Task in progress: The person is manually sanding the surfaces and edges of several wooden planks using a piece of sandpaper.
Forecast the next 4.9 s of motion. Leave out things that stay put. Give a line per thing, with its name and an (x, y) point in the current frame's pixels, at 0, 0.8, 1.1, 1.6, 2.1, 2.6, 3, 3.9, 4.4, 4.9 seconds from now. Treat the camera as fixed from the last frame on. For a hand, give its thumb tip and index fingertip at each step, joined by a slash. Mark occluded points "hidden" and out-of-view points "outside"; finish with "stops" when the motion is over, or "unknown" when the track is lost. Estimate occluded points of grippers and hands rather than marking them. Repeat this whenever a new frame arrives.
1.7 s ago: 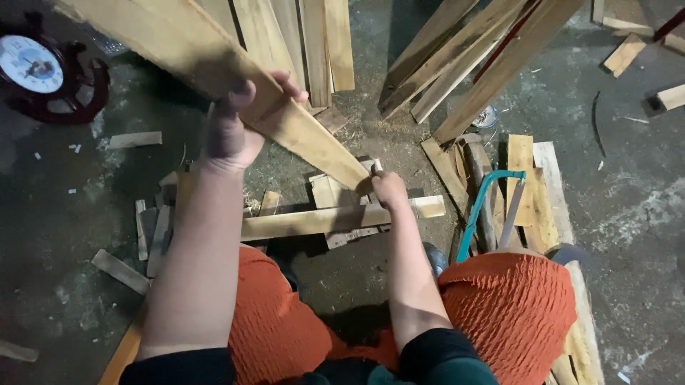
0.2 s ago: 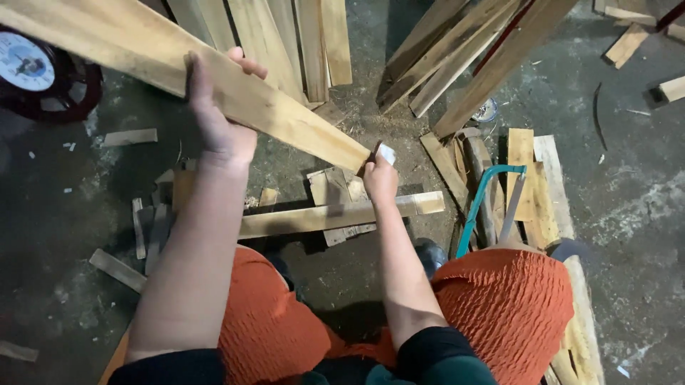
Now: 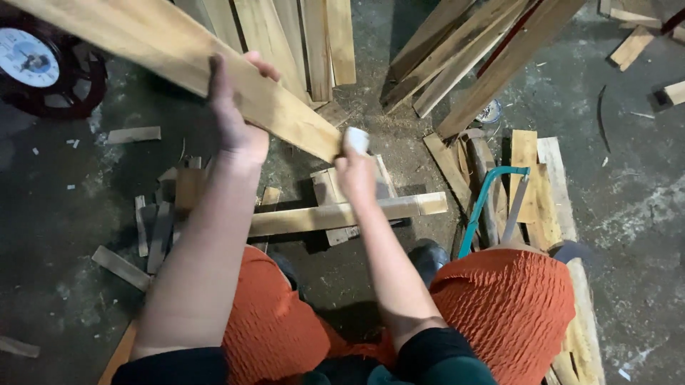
long light wooden plank: (198, 66) (179, 80) (171, 99) (168, 104) (218, 66) (239, 65) (254, 58) (187, 65) (216, 61) (183, 65)
piece of sandpaper, red with white back: (356, 141) (325, 140) (388, 149) (380, 147) (339, 141) (354, 168) (321, 123) (368, 151) (323, 133) (375, 155)
left hand: (218, 59)/(263, 69) (167, 69)/(193, 60) (134, 73)/(164, 75) (133, 72)/(180, 86) (239, 64)/(264, 72) (270, 62)/(271, 48) (282, 75)/(294, 74) (185, 63)/(247, 58) (230, 64)/(264, 60) (180, 61)/(226, 48)
right hand: (346, 162)/(344, 141) (316, 165)/(313, 130) (367, 157)/(376, 140) (360, 158)/(364, 142) (333, 163)/(329, 141) (346, 180)/(342, 173) (313, 157)/(312, 130) (359, 166)/(354, 155) (314, 165)/(311, 127) (359, 166)/(363, 150)

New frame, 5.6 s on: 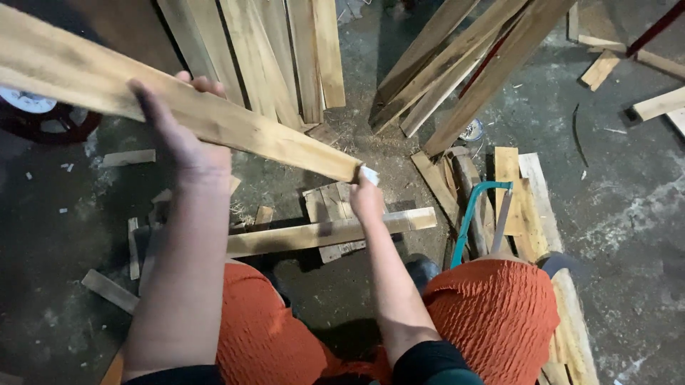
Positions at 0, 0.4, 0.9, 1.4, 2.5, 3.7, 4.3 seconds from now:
long light wooden plank: (171, 107) (208, 106) (201, 114) (205, 116) (218, 115) (231, 99) (268, 102)
piece of sandpaper, red with white back: (368, 175) (311, 163) (349, 184) (353, 182) (360, 193) (342, 185) (319, 152)
left hand: (136, 91)/(186, 85) (216, 96)/(240, 104) (212, 88)/(206, 116) (229, 93)/(209, 121) (243, 92)/(216, 116) (262, 97)/(249, 88) (292, 100)/(295, 99)
right hand: (353, 184)/(351, 175) (300, 192)/(298, 163) (331, 198)/(338, 183) (336, 200)/(340, 179) (346, 203)/(353, 197) (324, 200)/(334, 177) (308, 182)/(308, 152)

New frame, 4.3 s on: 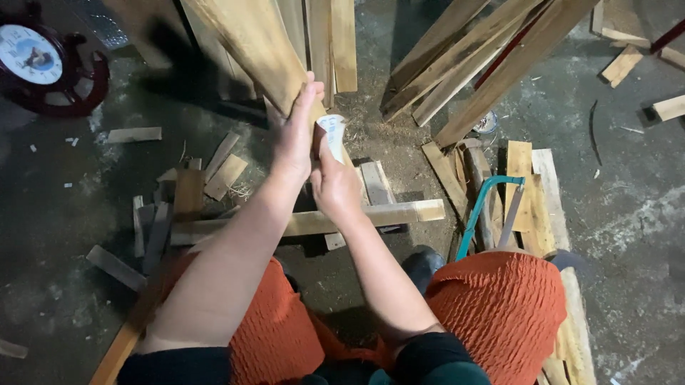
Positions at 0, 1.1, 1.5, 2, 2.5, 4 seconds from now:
long light wooden plank: (284, 80) (230, 68) (210, 63) (203, 68) (219, 71) (233, 83)
piece of sandpaper, red with white back: (332, 136) (340, 144) (359, 156) (369, 160) (324, 146) (343, 141)
left hand: (309, 79)/(311, 79) (234, 64)/(252, 61) (217, 65)/(241, 55) (209, 63)/(233, 53) (223, 67)/(254, 53) (294, 82)/(254, 90)
right hand: (318, 166)/(320, 136) (349, 168)/(337, 156) (349, 172)/(347, 157) (356, 176)/(358, 161) (315, 176)/(313, 141) (329, 167)/(333, 146)

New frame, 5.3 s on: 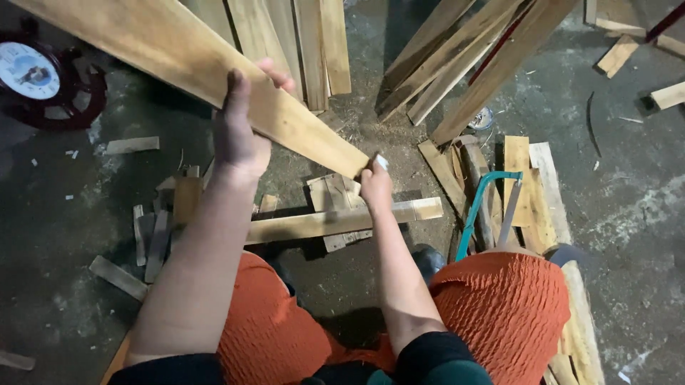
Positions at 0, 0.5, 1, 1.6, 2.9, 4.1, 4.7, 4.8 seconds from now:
long light wooden plank: (219, 80) (205, 77) (214, 87) (212, 93) (232, 88) (239, 87) stops
piece of sandpaper, red with white back: (380, 164) (356, 148) (316, 144) (330, 150) (333, 156) (350, 167) (354, 161) (353, 159)
left hand: (241, 76)/(272, 63) (221, 76)/(259, 75) (227, 80)/(241, 81) (249, 72)/(224, 104) (297, 102)/(247, 106) (296, 103)/(254, 100) (294, 95)/(253, 99) (293, 94)/(253, 99)
right hand: (367, 173)/(364, 164) (347, 167)/(347, 146) (309, 177)/(306, 141) (318, 174)/(320, 152) (333, 158)/(326, 151) (354, 175)/(354, 156) (362, 167)/(362, 148) (362, 166)/(360, 144)

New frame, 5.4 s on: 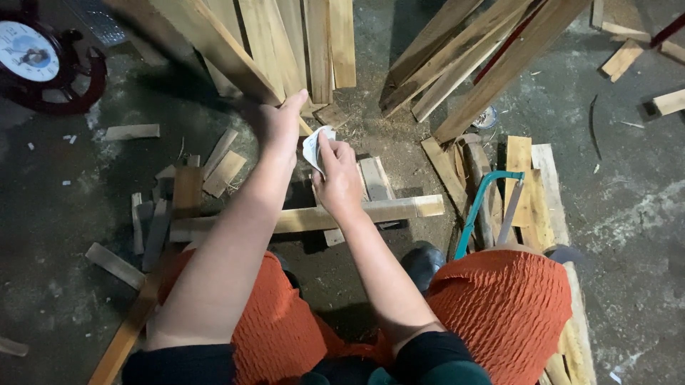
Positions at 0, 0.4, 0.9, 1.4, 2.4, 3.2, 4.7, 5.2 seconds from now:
long light wooden plank: (244, 77) (240, 76) (231, 84) (239, 77) (192, 75) (176, 62) (226, 59) (178, 63)
piece of sandpaper, red with white back: (318, 149) (319, 150) (345, 173) (349, 175) (319, 133) (322, 138) (342, 141) (324, 147)
left hand: (301, 90)/(257, 91) (294, 84)/(255, 90) (283, 90)/(238, 102) (302, 104)/(257, 107) (265, 86)/(235, 81) (195, 55)/(215, 41) (239, 65)/(267, 46) (171, 50)/(201, 36)
right hand: (318, 170)/(322, 134) (319, 164)/(311, 142) (343, 190)/(339, 164) (347, 192)/(345, 166) (322, 149)/(313, 119) (322, 158)/(309, 135) (344, 149)/(342, 132) (329, 159)/(322, 142)

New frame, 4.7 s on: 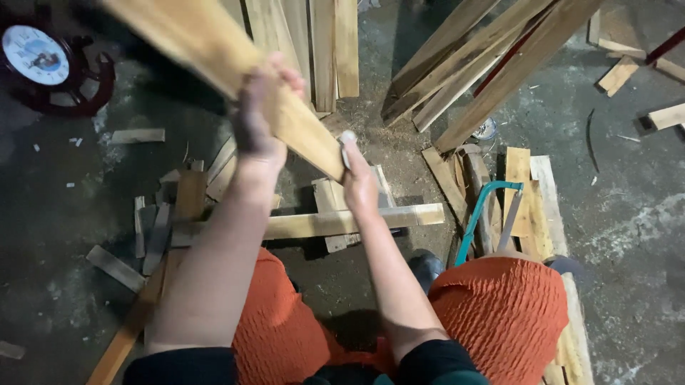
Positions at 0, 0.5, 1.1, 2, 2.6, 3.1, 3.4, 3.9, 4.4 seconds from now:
long light wooden plank: (241, 70) (196, 73) (181, 85) (255, 67) (273, 76) (285, 74) (245, 78) (214, 92) (211, 79)
piece of sandpaper, red with white back: (347, 150) (329, 155) (329, 162) (343, 150) (349, 160) (340, 141) (346, 191) (321, 183) (312, 151)
left hand: (254, 76)/(279, 58) (191, 61)/(218, 48) (158, 67)/(185, 52) (274, 79)/(251, 57) (278, 67)/(269, 64) (272, 76)/(278, 63) (212, 65)/(222, 45) (222, 63)/(201, 62) (193, 71)/(220, 48)
right hand: (348, 158)/(347, 141) (334, 167)/(328, 150) (327, 176)/(327, 154) (347, 165)/(346, 143) (353, 171)/(345, 156) (349, 162)/(341, 138) (349, 195)/(339, 182) (329, 194)/(318, 174) (322, 174)/(310, 147)

